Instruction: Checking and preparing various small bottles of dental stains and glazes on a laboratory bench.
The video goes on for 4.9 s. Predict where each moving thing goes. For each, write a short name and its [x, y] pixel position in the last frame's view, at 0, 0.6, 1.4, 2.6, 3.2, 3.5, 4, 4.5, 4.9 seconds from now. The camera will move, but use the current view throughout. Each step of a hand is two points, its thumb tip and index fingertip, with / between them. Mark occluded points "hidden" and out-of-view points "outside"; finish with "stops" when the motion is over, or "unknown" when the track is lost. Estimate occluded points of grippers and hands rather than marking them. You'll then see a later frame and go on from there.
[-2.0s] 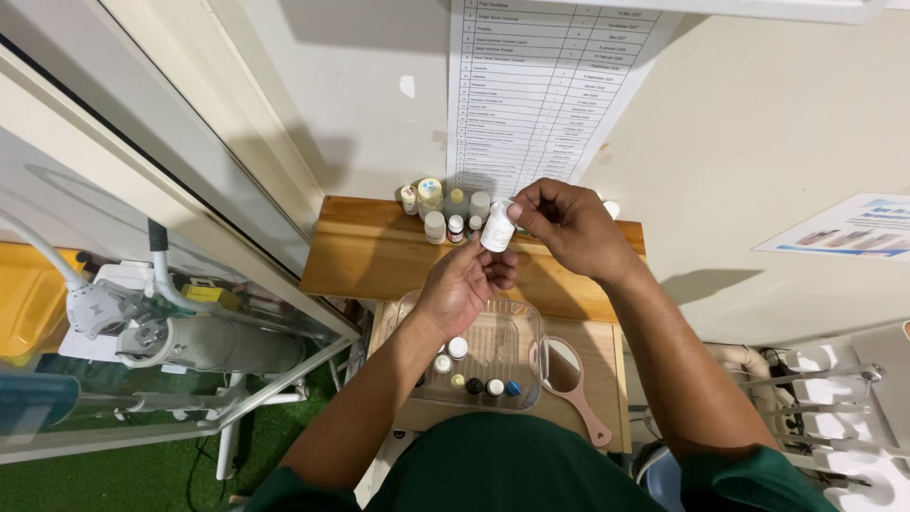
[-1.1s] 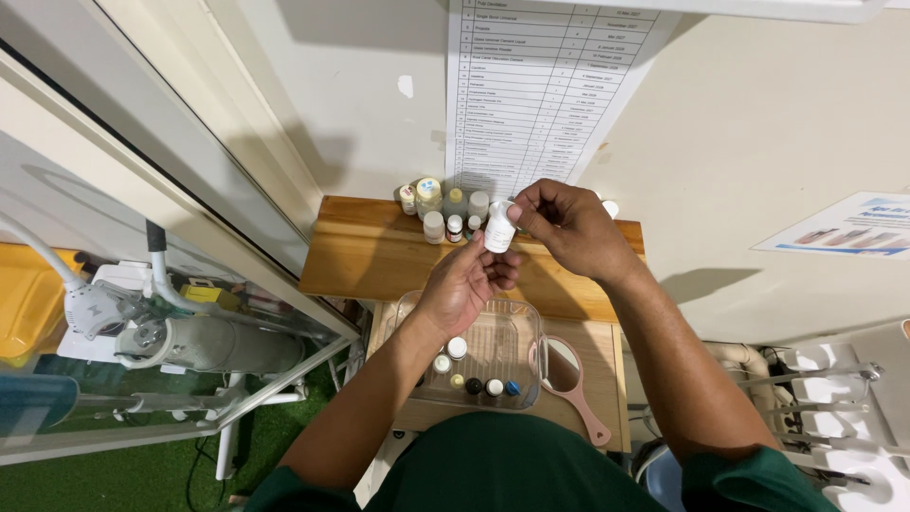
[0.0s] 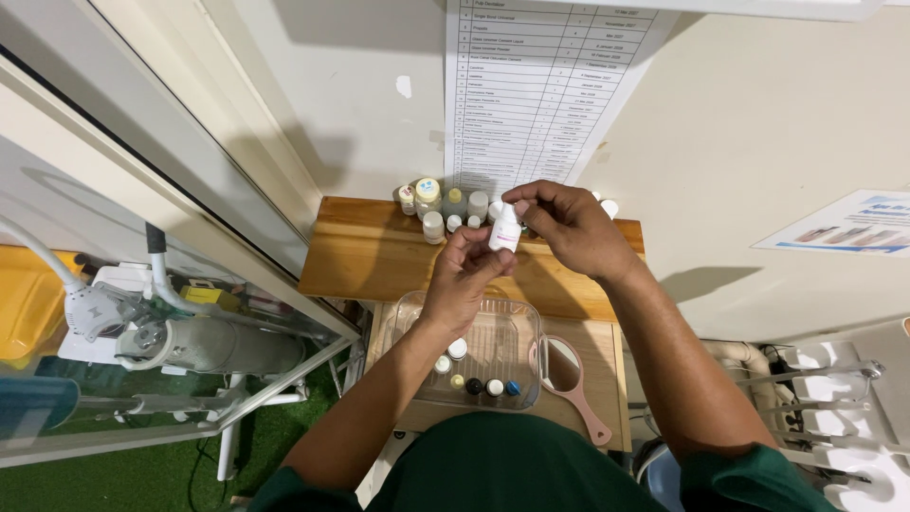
white plastic dropper bottle: [505, 228] [567, 226] hidden [572, 240] stops
white bottle with wide white cap: [432, 226] [435, 226] [436, 228] [561, 244] [554, 241] stops
small brown vial with white cap: [454, 225] [454, 225] [454, 225] [454, 225] [454, 225] [459, 233] [525, 241] [542, 235] [534, 236]
small teal vial with white cap: [473, 223] [473, 223] [473, 223] [613, 250] [602, 241] hidden hidden hidden hidden
left hand: [506, 253]/[498, 238] [444, 248]/[428, 221] [441, 243]/[430, 214] [559, 254]/[571, 226] [499, 235]/[511, 216] [460, 244]/[454, 224] [526, 245]/[522, 232] [539, 244]/[537, 223] [513, 243]/[513, 235]
right hand: [519, 205]/[505, 202] [575, 226]/[571, 212] [557, 231]/[559, 224] [609, 248]/[610, 241] [605, 241]/[608, 225] [549, 240]/[551, 233] [570, 258]/[568, 236] stops

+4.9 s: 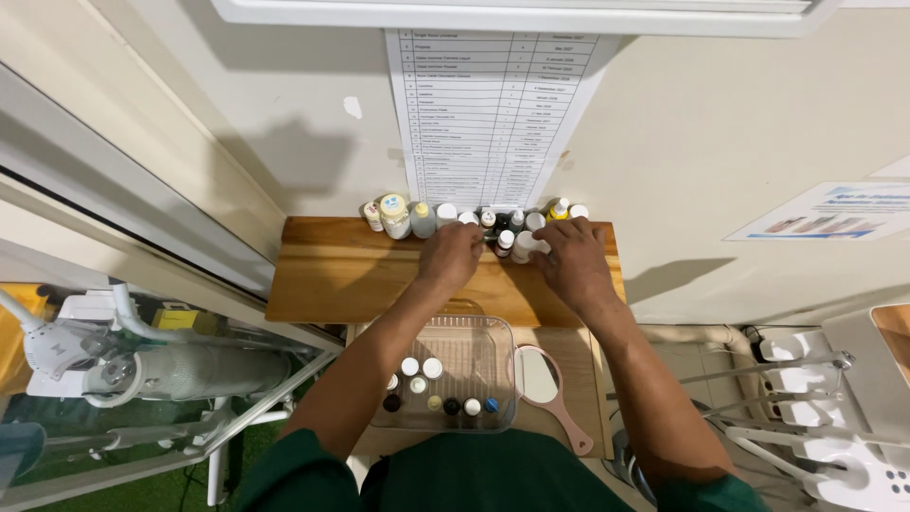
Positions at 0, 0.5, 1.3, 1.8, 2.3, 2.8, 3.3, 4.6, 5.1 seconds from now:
amber glass bottle with white cap and label: [432, 368] [432, 368] [440, 291] [472, 232] [440, 235] [439, 236] [452, 234] [488, 228] [489, 229]
left hand: [478, 245]/[478, 237] [416, 346]/[417, 329] [431, 335]/[432, 299] [471, 264]/[475, 235] [438, 264]/[439, 239] [433, 264]/[435, 239] [441, 261]/[445, 237] [479, 255]/[485, 230] [490, 261]/[481, 236]
right hand: [533, 257]/[536, 238] [494, 323]/[489, 313] [441, 300]/[439, 286] [484, 214]/[470, 213] [447, 264]/[448, 224] [443, 265]/[445, 224] [459, 261]/[460, 225] [495, 257]/[499, 219] [496, 256]/[499, 222]

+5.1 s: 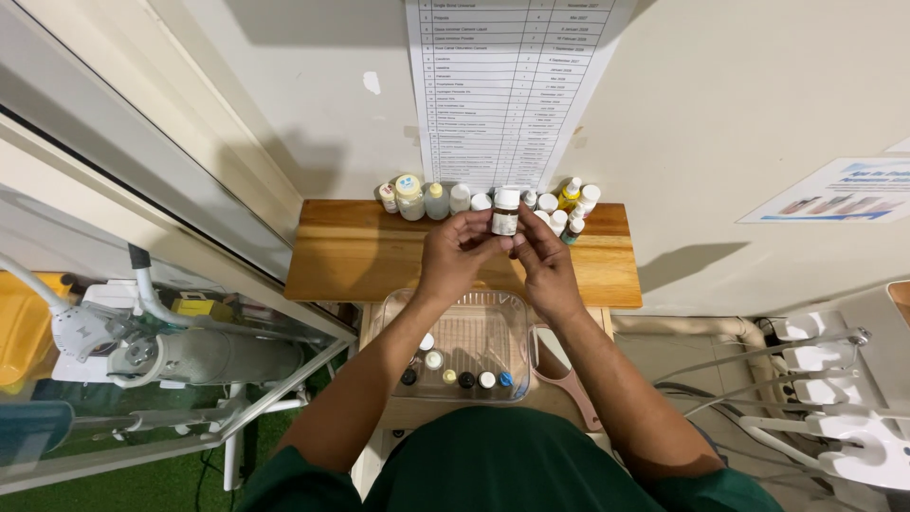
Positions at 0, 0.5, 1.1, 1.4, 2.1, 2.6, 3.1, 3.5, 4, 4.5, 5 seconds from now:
amber glass bottle with white cap and label: [505, 213] [507, 211] [500, 218] [495, 207] [534, 174] [537, 187] [546, 214] [629, 206] [615, 206] [607, 204] [603, 199]
left hand: [508, 242]/[499, 218] [500, 239]/[498, 216] [476, 233]/[508, 229] [469, 213]/[499, 212] [494, 140]/[527, 151] [499, 185]/[529, 177] [536, 228]/[533, 193] [499, 247]/[494, 217] [467, 269]/[465, 243] [457, 268]/[455, 244] [464, 337]/[467, 324]
right hand: [514, 239]/[516, 205] [514, 238]/[518, 203] [491, 252]/[516, 209] [496, 247]/[522, 198] [559, 182]/[557, 154] [548, 179]/[540, 151] [564, 216]/[549, 185] [626, 209]/[626, 188] [613, 210]/[625, 193] [608, 208]/[614, 195] [574, 233]/[573, 227]

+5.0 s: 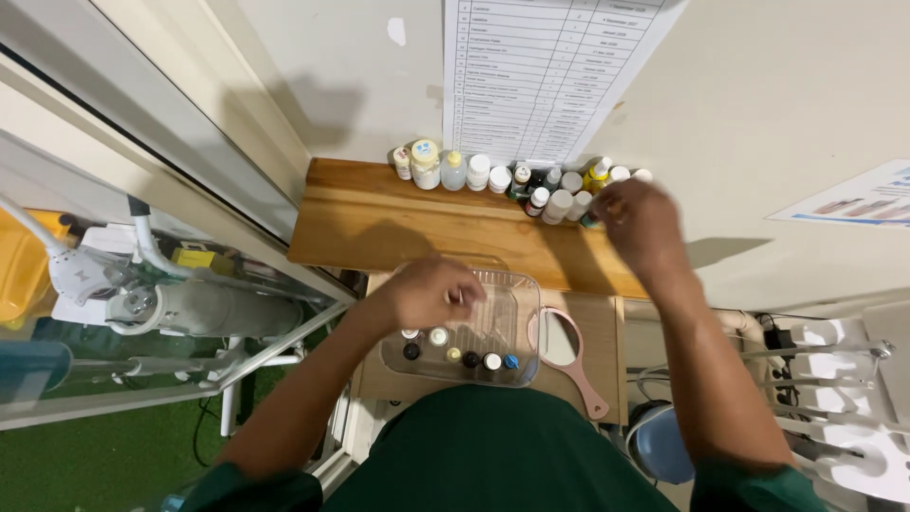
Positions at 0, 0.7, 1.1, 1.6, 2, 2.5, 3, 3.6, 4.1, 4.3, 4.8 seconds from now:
small dropper bottle with blue cap: [510, 361] [506, 323] [522, 228] [533, 200] [538, 210] [536, 207] stops
left hand: [473, 312]/[477, 298] [467, 314]/[474, 304] [502, 248]/[507, 214] [507, 220]/[515, 210] [503, 215]/[524, 236] [503, 215]/[538, 240] [506, 217]/[532, 233] [514, 221]/[526, 226] [527, 236]/[511, 214] stops
right hand: [598, 210]/[597, 203] [527, 321]/[527, 320] [542, 232]/[551, 228] [562, 199]/[547, 184] [561, 195]/[555, 190] [554, 183]/[541, 171] [549, 181]/[533, 172] [551, 179]/[534, 167] [556, 180]/[537, 167] [555, 178]/[539, 170] [555, 181]/[541, 176]

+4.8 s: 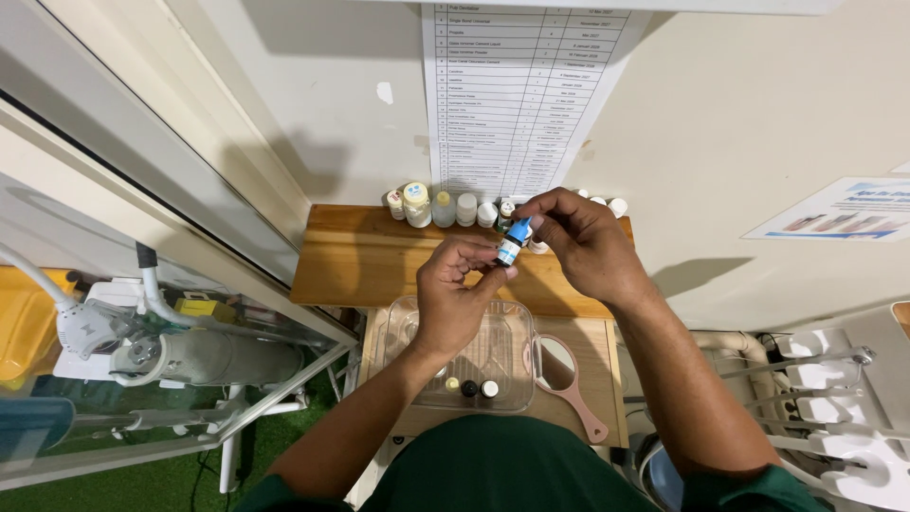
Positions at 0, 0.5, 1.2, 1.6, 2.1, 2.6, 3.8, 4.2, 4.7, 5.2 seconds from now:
small dropper bottle with blue cap: [513, 240] [509, 239] [508, 235] [526, 250] [617, 240] [601, 234] [596, 236] stops
left hand: [511, 270]/[494, 255] [509, 266]/[498, 260] [481, 249]/[505, 264] [497, 267]/[518, 282] [455, 296]/[458, 290] [445, 297]/[448, 291] stops
right hand: [533, 218]/[520, 215] [530, 216]/[517, 212] [530, 218]/[520, 211] [545, 235]/[535, 229] [632, 234]/[630, 222] [610, 229]/[610, 220] [608, 229]/[605, 222] [610, 236]/[606, 229] [603, 239]/[601, 232] [601, 240]/[602, 231]

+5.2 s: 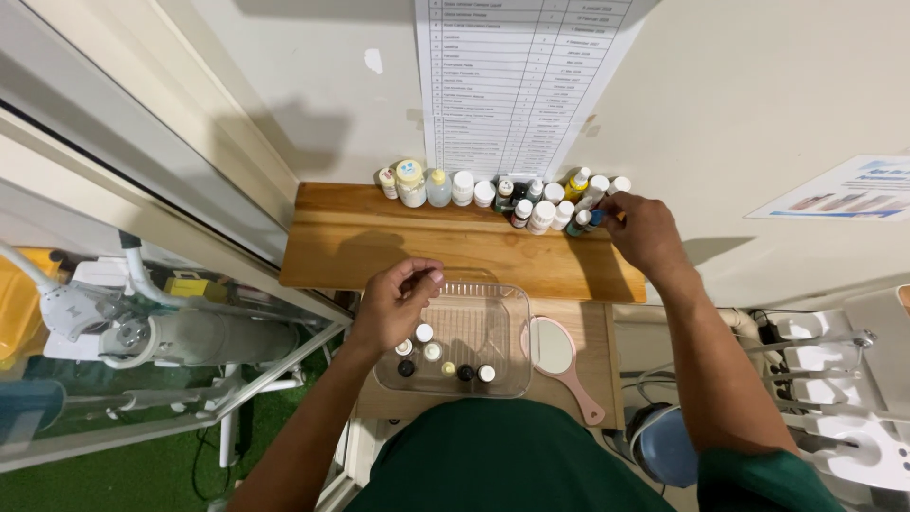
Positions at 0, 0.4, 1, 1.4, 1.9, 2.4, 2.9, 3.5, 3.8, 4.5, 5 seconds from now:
dark bottle with green-and-white label and white cap: [486, 374] [486, 374] [481, 314] [516, 221] [520, 214] [516, 217] [511, 217] [517, 216] [520, 213] [520, 216] [513, 218]
left hand: [437, 278]/[440, 272] [441, 281]/[442, 274] [462, 295]/[472, 287] [498, 244]/[518, 234] [503, 237]/[522, 233] [513, 253]/[510, 232] [521, 256]/[495, 230] [523, 252]/[501, 233] [520, 250]/[508, 233] [500, 238]/[521, 242] [488, 238]/[524, 236]
right hand: [602, 217]/[604, 208] [529, 302]/[515, 283] [504, 324]/[477, 312] [529, 212]/[516, 191] [535, 189]/[522, 177] [535, 194]/[517, 182] [533, 193]/[516, 181] stops

